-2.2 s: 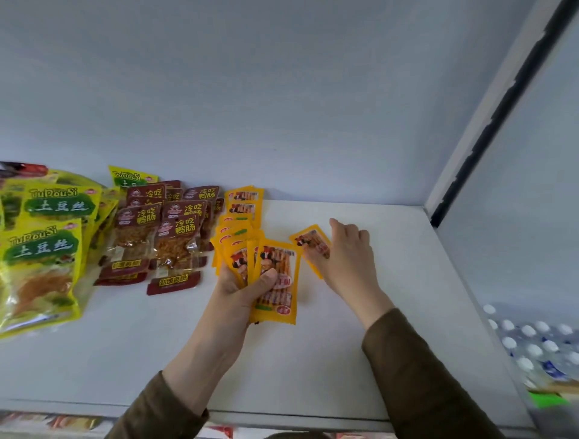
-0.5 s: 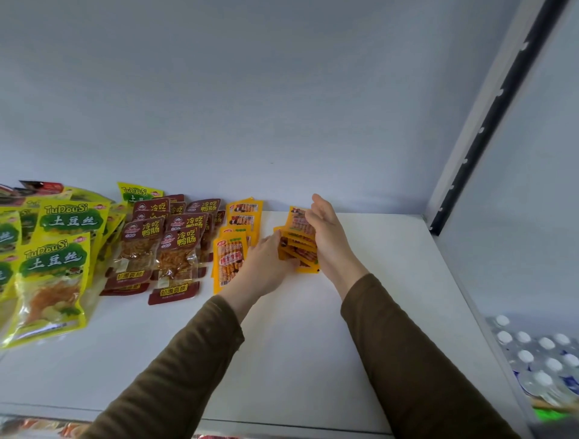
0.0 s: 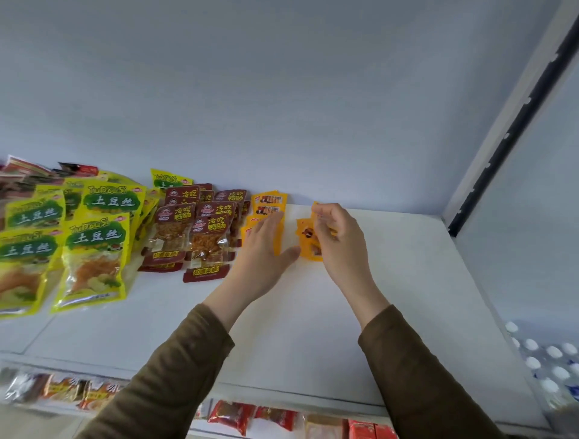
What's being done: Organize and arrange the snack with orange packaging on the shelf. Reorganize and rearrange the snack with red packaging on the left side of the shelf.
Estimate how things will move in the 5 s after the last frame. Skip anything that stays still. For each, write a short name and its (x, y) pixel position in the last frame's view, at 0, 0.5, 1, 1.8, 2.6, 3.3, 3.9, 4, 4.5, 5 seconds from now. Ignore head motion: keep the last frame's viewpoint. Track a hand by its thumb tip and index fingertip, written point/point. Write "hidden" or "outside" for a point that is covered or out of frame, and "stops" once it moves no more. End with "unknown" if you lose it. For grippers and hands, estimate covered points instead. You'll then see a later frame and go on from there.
bunch of small orange snack packets: (310, 243) (333, 230) (333, 230) hidden hidden hidden hidden hidden hidden hidden
small orange snack packet: (303, 224) (261, 239) hidden hidden hidden hidden hidden hidden hidden hidden
left hand: (298, 244)/(280, 207) (76, 304)/(74, 264) outside outside outside outside outside outside outside outside
right hand: (321, 218)/(313, 210) (114, 293)/(121, 275) outside outside outside outside outside outside outside outside

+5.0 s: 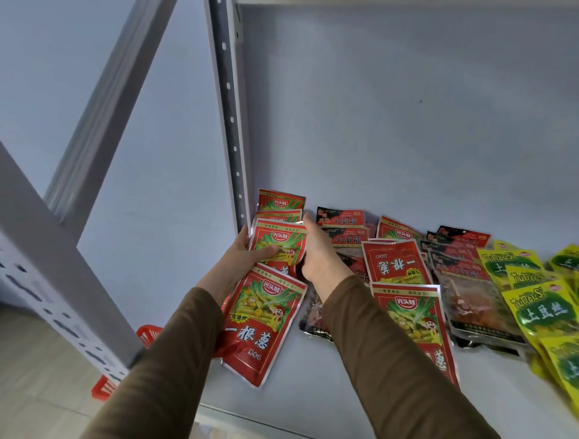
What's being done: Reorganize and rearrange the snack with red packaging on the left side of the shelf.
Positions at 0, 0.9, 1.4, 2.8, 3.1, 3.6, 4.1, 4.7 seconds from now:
red and green snack bag: (261, 323) (261, 323) (261, 323) (261, 323) (261, 323) (261, 323) (263, 384) (251, 338)
stack of red and green snack bags: (279, 244) (265, 268) (261, 278) (264, 259) (264, 259) (263, 263) (268, 264) (268, 264)
left hand: (280, 249)/(257, 229) (246, 264)/(244, 259) (228, 275)/(223, 272) (256, 254)/(250, 246) (255, 254)/(250, 246) (250, 252)/(221, 232) (280, 347)/(270, 313) (232, 299)/(222, 289)
right hand: (300, 213)/(283, 230) (277, 260)/(268, 265) (288, 259)/(291, 240) (275, 251)/(273, 252) (281, 236)/(274, 239) (290, 245)/(279, 236) (290, 327)/(290, 278) (285, 280)/(286, 259)

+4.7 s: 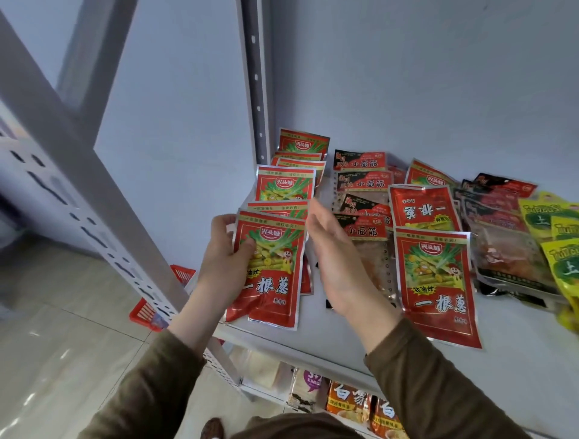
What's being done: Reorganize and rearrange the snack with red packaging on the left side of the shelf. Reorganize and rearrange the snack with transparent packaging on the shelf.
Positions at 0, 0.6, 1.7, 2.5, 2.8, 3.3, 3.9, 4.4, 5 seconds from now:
red and green snack bag: (269, 268) (272, 257) (270, 251) (273, 255) (271, 253) (275, 258) (295, 244) stops
transparent snack bag with red-black header: (366, 253) (366, 253) (366, 253) (366, 253) (366, 253) (366, 253) (367, 284) (375, 283) (351, 283)
left hand: (251, 233)/(241, 223) (266, 225)/(244, 196) (264, 211)/(261, 197) (259, 229)/(242, 198) (251, 225)/(232, 196) (264, 251)/(242, 222) (348, 241)/(351, 198) (386, 254)/(366, 214) (367, 224)/(331, 185)
right hand: (306, 214)/(307, 196) (287, 222)/(312, 200) (305, 217)/(302, 201) (297, 224)/(317, 197) (303, 223)/(324, 196) (293, 243)/(314, 214) (366, 210)/(372, 191) (395, 214)/(402, 198) (403, 204)/(405, 196)

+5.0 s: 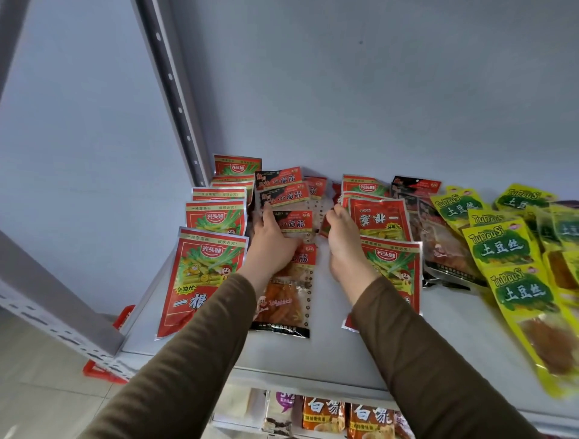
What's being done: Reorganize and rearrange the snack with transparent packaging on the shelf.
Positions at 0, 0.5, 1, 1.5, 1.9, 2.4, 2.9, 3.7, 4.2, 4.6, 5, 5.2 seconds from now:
stack of transparent snack bags with red-black headers: (286, 197) (299, 199) (303, 202) (297, 198) (295, 200) (295, 205) (296, 205) (289, 206) (281, 206) (280, 191) (284, 196) (288, 196)
left hand: (302, 235)/(265, 202) (298, 209)/(277, 203) (301, 203)/(282, 195) (290, 198)/(264, 182) (281, 201)/(263, 184) (279, 202)/(277, 195) (297, 209)/(298, 185) (315, 278)/(297, 239) (314, 276)/(294, 237) (312, 215)/(293, 190) (313, 230)/(304, 204) (318, 233)/(309, 207)
right hand: (329, 211)/(333, 204) (324, 184)/(329, 184) (317, 186)/(311, 191) (313, 193)/(309, 192) (312, 193)/(313, 199) (313, 204)/(309, 198) (310, 199)/(308, 198) (308, 207)/(314, 192) (301, 192)/(305, 188) (307, 187)/(303, 189) stops

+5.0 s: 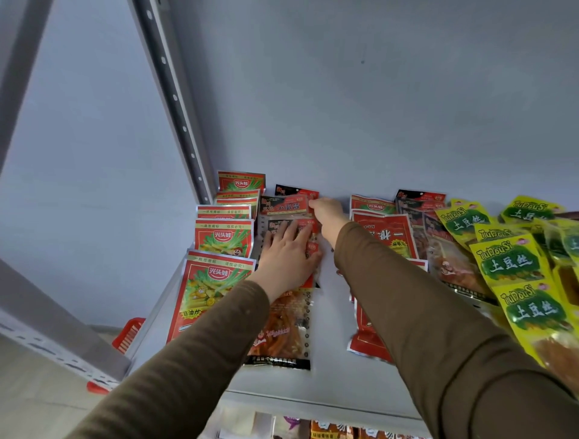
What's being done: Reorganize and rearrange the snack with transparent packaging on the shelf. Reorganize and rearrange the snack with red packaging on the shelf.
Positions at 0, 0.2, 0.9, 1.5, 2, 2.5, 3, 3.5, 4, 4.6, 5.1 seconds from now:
red and green snack bag: (371, 330) (371, 330) (371, 330) (371, 330) (371, 330) (371, 330) (371, 330) (404, 323) (489, 323) stops
red and green snack bag: (208, 291) (208, 291) (208, 291) (208, 291) (208, 291) (207, 314) (215, 297) (208, 303) stops
transparent snack bag with red-black header: (284, 324) (284, 324) (284, 324) (281, 346) (275, 309) (276, 298) stops
red and green snack bag: (386, 234) (386, 234) (386, 234) (386, 234) (386, 234) (386, 234) (386, 234) (386, 234) (379, 237) (367, 231) (364, 233)
left hand: (318, 247)/(309, 219) (323, 250)/(314, 223) (319, 251)/(303, 221) (329, 266)/(318, 232) (323, 289)/(312, 252) (223, 335)/(219, 285) (231, 305)/(215, 267) (383, 287)/(358, 244) (385, 264)/(365, 225) (378, 235)/(349, 217) (375, 225)/(357, 227)
right hand: (311, 201)/(307, 205) (315, 202)/(309, 206) (300, 210)/(303, 203) (314, 200)/(310, 199) (301, 222)/(296, 221) (296, 242)/(306, 225) (304, 247)/(312, 226) (405, 250)/(410, 231) (395, 244)/(393, 232) (385, 228)/(382, 222) (381, 226)/(371, 225)

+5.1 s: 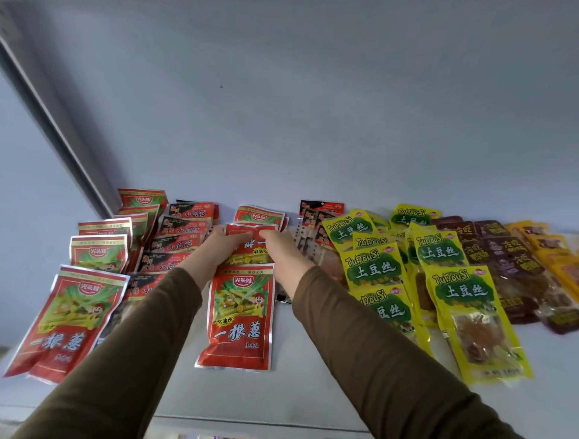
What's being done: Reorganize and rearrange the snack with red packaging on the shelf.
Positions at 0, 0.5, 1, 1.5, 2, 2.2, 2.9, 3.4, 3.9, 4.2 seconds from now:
red and green snack bag: (239, 315) (239, 315) (239, 315) (239, 315) (239, 315) (239, 315) (239, 315) (221, 355) (193, 367) (190, 357)
red and green snack bag: (249, 243) (241, 242) (245, 252) (239, 253) (241, 264) (238, 262) (226, 261) (218, 263) (221, 270) (221, 275)
bunch of red and green snack bags: (260, 216) (246, 205) (248, 209) (243, 213) (243, 219) (242, 216) (233, 224) (220, 237) stops
left hand: (256, 235)/(247, 238) (245, 239)/(224, 225) (233, 232)/(220, 223) (223, 234)/(221, 231) (225, 246)/(225, 242) (219, 243)/(220, 241) (210, 283)/(202, 254) (213, 331)/(206, 307) (244, 373)/(195, 317) (229, 357)/(197, 308)
right hand: (261, 236)/(258, 236) (264, 200)/(248, 220) (254, 215)/(252, 218) (250, 215)/(244, 224) (245, 232)/(246, 227) (250, 221)/(251, 221) (257, 218)/(255, 229) (246, 231)/(242, 225) (250, 250)/(241, 247) (246, 264)/(237, 265)

